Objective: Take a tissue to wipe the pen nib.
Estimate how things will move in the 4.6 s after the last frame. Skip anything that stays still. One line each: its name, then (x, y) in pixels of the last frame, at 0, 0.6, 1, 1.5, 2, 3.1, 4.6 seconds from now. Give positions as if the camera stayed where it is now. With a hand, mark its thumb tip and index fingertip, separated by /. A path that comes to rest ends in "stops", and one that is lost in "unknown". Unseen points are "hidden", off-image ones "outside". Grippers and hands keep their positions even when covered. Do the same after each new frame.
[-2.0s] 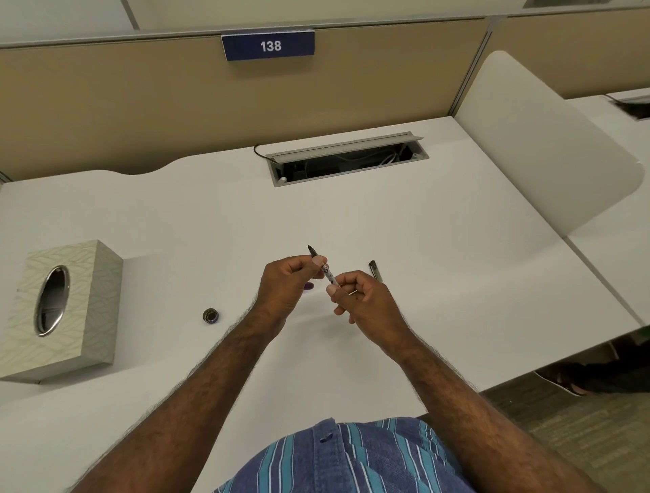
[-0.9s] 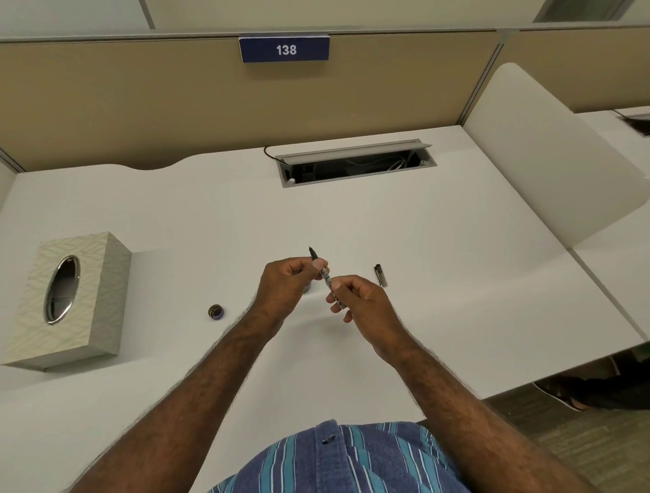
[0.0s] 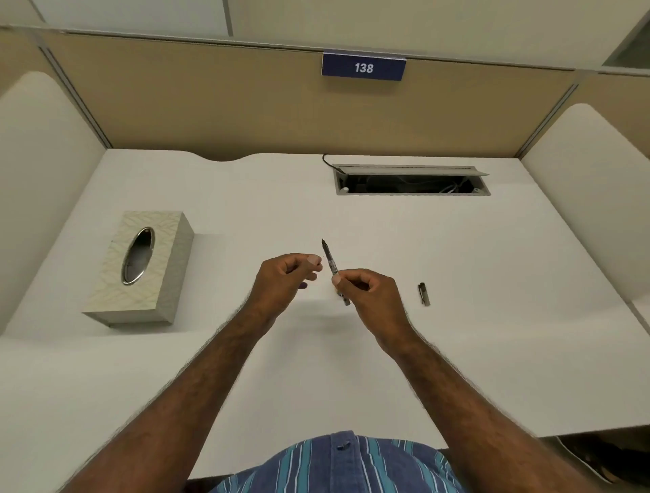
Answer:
fountain pen with clear barrel: (335, 271) (264, 250) (238, 246) (238, 247) (243, 247) (248, 249) (252, 250)
left hand: (314, 258)/(320, 263) (165, 232)/(171, 242) (129, 251)/(128, 247) (137, 266)/(144, 264) (135, 271)/(142, 269) (139, 253)/(134, 260) (134, 259)/(135, 257)
right hand: (337, 276)/(335, 280) (266, 254)/(266, 259) (239, 250)/(240, 253) (240, 250)/(242, 253) (244, 251)/(245, 253) (249, 253)/(251, 255) (252, 255)/(254, 257)

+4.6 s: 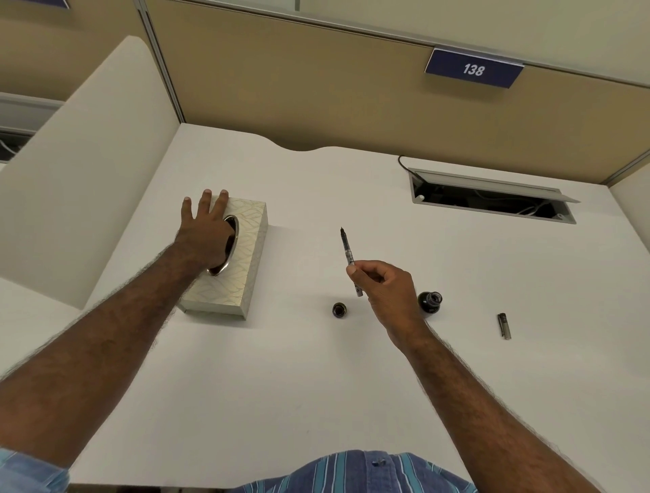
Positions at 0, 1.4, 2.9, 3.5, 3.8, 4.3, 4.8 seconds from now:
fountain pen with clear barrel: (350, 261) (356, 262) (439, 285) (475, 278) (482, 280) (493, 289) (493, 289)
white paper tissue: hidden (224, 238) (408, 256) (459, 250) (490, 253) (501, 262) (494, 260)
left hand: (216, 248)/(217, 246) (219, 229)/(219, 227) (389, 240)/(400, 242) (440, 246)/(461, 239) (472, 246)/(486, 243) (488, 248)/(499, 248) (480, 246)/(492, 244)
right hand: (351, 267)/(351, 268) (357, 268)/(356, 270) (442, 292)/(438, 288) (479, 285)/(473, 283) (486, 289)/(480, 286) (493, 293)/(488, 289) (494, 295)/(487, 290)

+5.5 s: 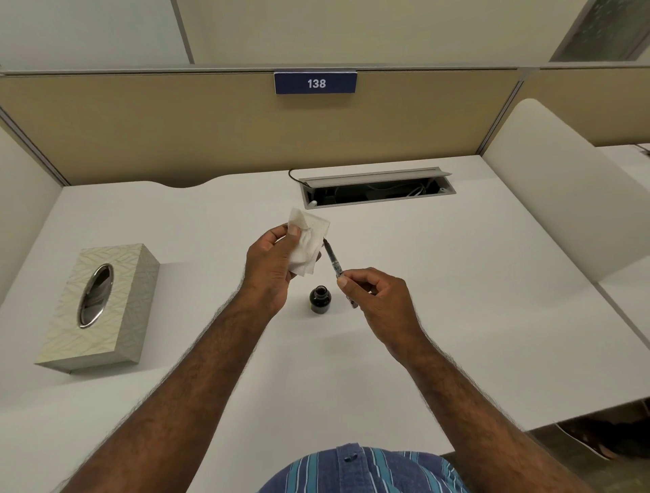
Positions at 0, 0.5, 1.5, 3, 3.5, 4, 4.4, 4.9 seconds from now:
fountain pen with clear barrel: (339, 272) (343, 269) (345, 267) (338, 272) (339, 278) (341, 282) (358, 288) (369, 300)
white paper tissue: (307, 241) (316, 252) (329, 251) (335, 243) (334, 248) (319, 243) (304, 250) (298, 288)
left hand: (299, 230)/(300, 230) (310, 261)/(315, 241) (312, 258)/(328, 238) (321, 242)/(329, 237) (320, 250)/(329, 244) (308, 240)/(316, 236) (295, 247)/(299, 246) (289, 282)/(295, 283)
right hand: (344, 279)/(342, 280) (346, 275)/(345, 276) (347, 274)/(345, 275) (342, 279)/(341, 279) (344, 284)/(343, 285) (347, 293)/(346, 295) (362, 293)/(361, 298) (369, 302)/(367, 306)

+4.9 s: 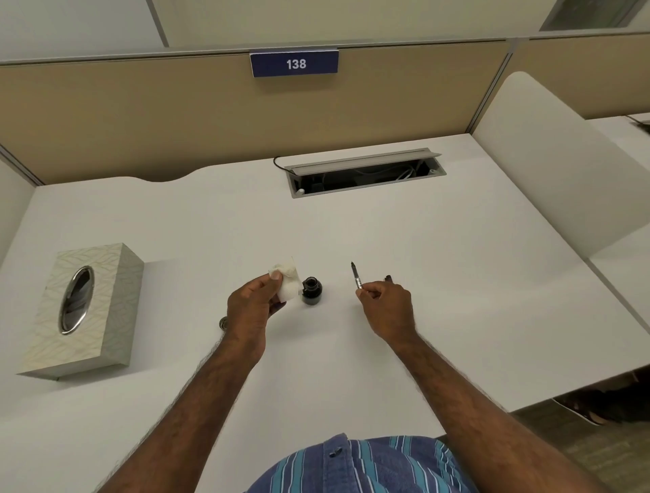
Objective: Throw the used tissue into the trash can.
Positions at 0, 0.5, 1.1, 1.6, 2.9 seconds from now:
white paper tissue: (286, 282) (280, 294) (277, 303) (278, 321) outside
left hand: (276, 276)/(283, 277) (270, 287)/(279, 288) (267, 297)/(275, 297) (268, 314)/(276, 315) outside
right hand: (361, 291)/(359, 295) (361, 298)/(368, 311) (358, 296)/(364, 296) (324, 303)/(329, 299) outside

